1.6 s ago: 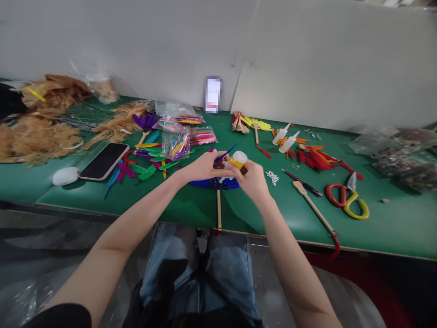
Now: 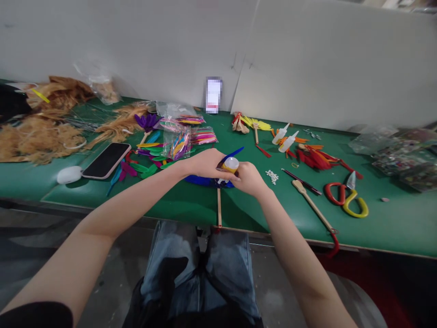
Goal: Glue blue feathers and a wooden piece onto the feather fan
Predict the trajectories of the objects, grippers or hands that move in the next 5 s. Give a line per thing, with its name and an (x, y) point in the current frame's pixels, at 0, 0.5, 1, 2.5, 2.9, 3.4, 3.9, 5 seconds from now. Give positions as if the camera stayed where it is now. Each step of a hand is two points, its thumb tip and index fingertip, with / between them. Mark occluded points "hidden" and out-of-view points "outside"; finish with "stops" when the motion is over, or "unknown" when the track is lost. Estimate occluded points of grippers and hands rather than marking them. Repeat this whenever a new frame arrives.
white glue bottle with yellow label: (229, 168) (231, 169) (232, 165) (234, 173) (237, 173) stops
single blue feather: (231, 155) (233, 157) (232, 153) (196, 158) (194, 160) (195, 161) (195, 162) (196, 166)
left hand: (238, 181)/(217, 170) (238, 182)/(221, 173) (239, 177)/(222, 170) (196, 161)/(208, 169) (195, 164)/(206, 172) (194, 164)/(206, 174) (196, 165)/(207, 175) (197, 168)/(209, 177)

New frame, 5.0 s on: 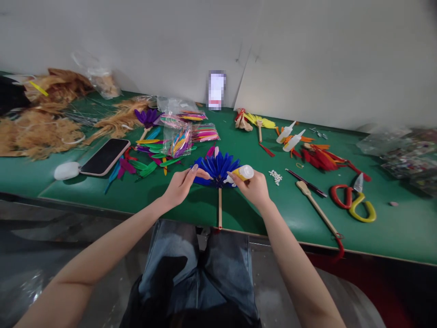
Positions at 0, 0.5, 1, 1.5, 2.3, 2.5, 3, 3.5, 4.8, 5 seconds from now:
white glue bottle with yellow label: (242, 174) (242, 174) (239, 173) (241, 171) (236, 171) (237, 170) (239, 169) (242, 168) (236, 170) (233, 168)
single blue feather: (196, 165) (195, 168) (219, 152) (230, 166) hidden hidden hidden (229, 164) (199, 168) (197, 168)
left hand: (197, 167)/(210, 176) (200, 169)/(212, 178) (226, 156)/(232, 155) (245, 186)/(237, 170) (242, 183)/(235, 177) (242, 182)/(235, 177) (245, 180)/(237, 177) (245, 177)/(231, 169) (211, 168)/(205, 177) (210, 169)/(204, 177)
right hand: (229, 174)/(232, 177) (230, 174)/(233, 178) (229, 173)/(235, 182) (233, 177)/(238, 183) (233, 178)/(232, 180) (235, 178)/(232, 179) (236, 177)/(233, 178) (232, 171)/(239, 180) (224, 171)/(231, 179) (220, 170)/(228, 179)

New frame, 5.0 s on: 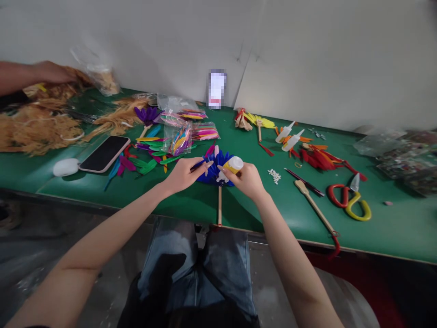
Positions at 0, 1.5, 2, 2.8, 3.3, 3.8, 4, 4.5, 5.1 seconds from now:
white glue bottle with yellow label: (232, 167) (239, 173) (237, 173) (241, 170) (240, 166) (240, 173) (238, 173) (237, 173) (235, 169)
single blue feather: (197, 166) hidden hidden (213, 220) stops
right hand: (220, 168)/(228, 177) (227, 174)/(232, 179) (225, 174)/(231, 181) (229, 170)/(232, 177) (230, 166)/(231, 175) (230, 172)/(235, 182) (228, 173)/(235, 183) (225, 174)/(233, 182) (224, 169)/(233, 178)

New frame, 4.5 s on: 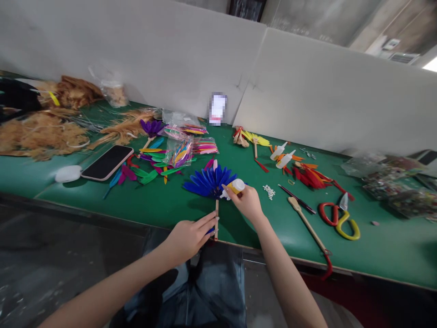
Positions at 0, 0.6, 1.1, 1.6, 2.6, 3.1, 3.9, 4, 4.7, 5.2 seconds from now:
white glue bottle with yellow label: (234, 188) (233, 184) (235, 178) (255, 164) (245, 170) (251, 176) (248, 164) (246, 160) (247, 159) (254, 153)
single blue feather: (210, 231) (210, 232) (210, 227) (210, 226) (209, 224) (229, 199) (261, 159) (260, 152) (296, 126) (235, 153)
left hand: (212, 232)/(218, 221) (211, 232)/(218, 221) (210, 227)/(217, 216) (210, 228)/(217, 217) (210, 226)/(216, 217) (238, 180)/(241, 155) (240, 164)/(244, 164) (240, 160)/(242, 158) (275, 134)/(273, 136) (217, 154)/(223, 153)
right hand: (223, 188)/(230, 196) (223, 183)/(230, 192) (225, 177)/(230, 184) (241, 161)/(238, 166) (248, 164)/(244, 178) (261, 166)/(245, 178) (263, 166)/(232, 187) (267, 177)/(246, 194) (242, 162)/(241, 158) (250, 156)/(247, 156)

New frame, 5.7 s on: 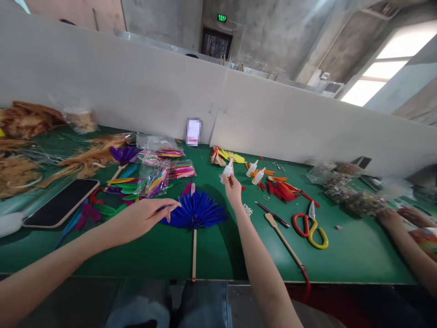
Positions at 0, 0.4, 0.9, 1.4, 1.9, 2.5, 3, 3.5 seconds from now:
single blue feather: (163, 210) (198, 167) (213, 161) (208, 155) (212, 155) (209, 151) (209, 148) (206, 146)
left hand: (172, 208)/(181, 204) (210, 176)/(209, 167) (219, 169)/(224, 168) (218, 165)/(223, 161) (221, 164)/(226, 164) (219, 160)/(223, 159) (220, 158)/(223, 159) (218, 156)/(220, 157)
right hand: (224, 175)/(222, 174) (220, 180)/(220, 173) (221, 182)/(220, 175) stops

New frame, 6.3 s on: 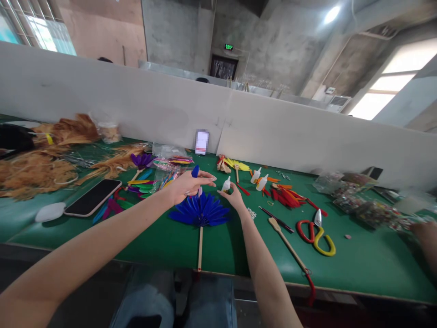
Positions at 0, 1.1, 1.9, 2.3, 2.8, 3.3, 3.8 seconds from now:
single blue feather: (195, 171) (215, 208) (225, 212) stops
left hand: (213, 179)/(214, 180) (220, 189)/(224, 182) (190, 228)/(194, 203) (188, 228)/(193, 204) (189, 229)/(194, 204) (193, 239)/(197, 209) (196, 262)/(201, 219)

